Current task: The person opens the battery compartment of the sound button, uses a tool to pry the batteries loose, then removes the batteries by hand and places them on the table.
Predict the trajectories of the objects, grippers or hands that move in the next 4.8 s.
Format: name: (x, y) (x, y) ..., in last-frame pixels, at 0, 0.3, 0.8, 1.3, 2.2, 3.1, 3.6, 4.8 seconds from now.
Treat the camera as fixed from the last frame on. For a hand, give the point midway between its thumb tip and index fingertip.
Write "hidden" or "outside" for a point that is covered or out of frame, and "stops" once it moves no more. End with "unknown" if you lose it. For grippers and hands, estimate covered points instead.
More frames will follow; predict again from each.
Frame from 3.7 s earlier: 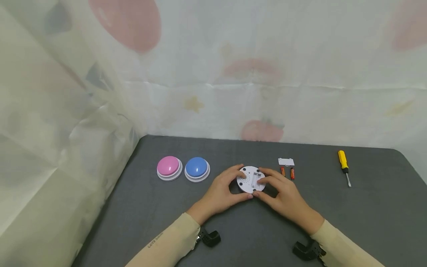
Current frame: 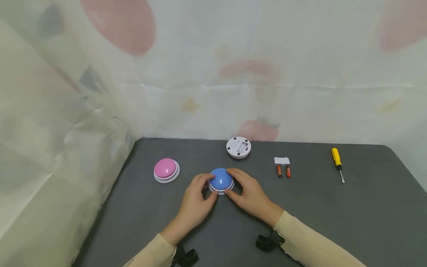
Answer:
blue sound button with white base: (221, 181) (235, 187) (246, 193) (246, 193) (246, 190) stops
white battery cover: hidden hidden hidden hidden hidden (241, 191) (242, 195) (250, 197)
left hand: (211, 185) (226, 194) (240, 200) (241, 201) (240, 191) (236, 186) (238, 191) (238, 196)
right hand: (221, 181) (235, 188) (242, 194) (243, 193) (243, 192) (251, 184) (248, 184) (245, 191)

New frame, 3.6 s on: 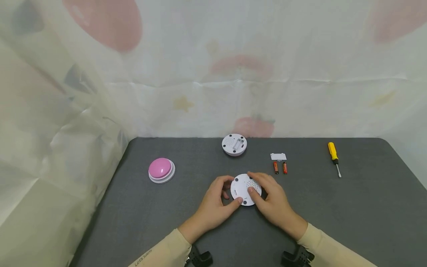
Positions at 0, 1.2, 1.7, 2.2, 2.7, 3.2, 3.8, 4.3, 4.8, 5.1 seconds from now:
white battery cover: (238, 193) (246, 195) (245, 199) (245, 199) (244, 199) (243, 198) (243, 197) (244, 194) (248, 184) hidden
right hand: (244, 182) (241, 189) (237, 194) (242, 197) (242, 201) (241, 201) (236, 203) (240, 199) (246, 189) unknown

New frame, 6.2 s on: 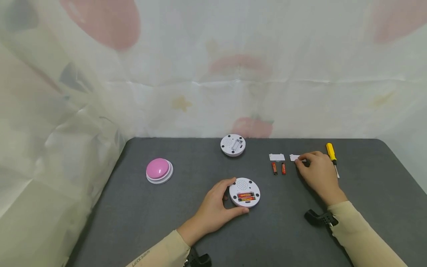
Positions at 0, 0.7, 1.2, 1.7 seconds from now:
right hand: (296, 160) (330, 154) (328, 157) unknown

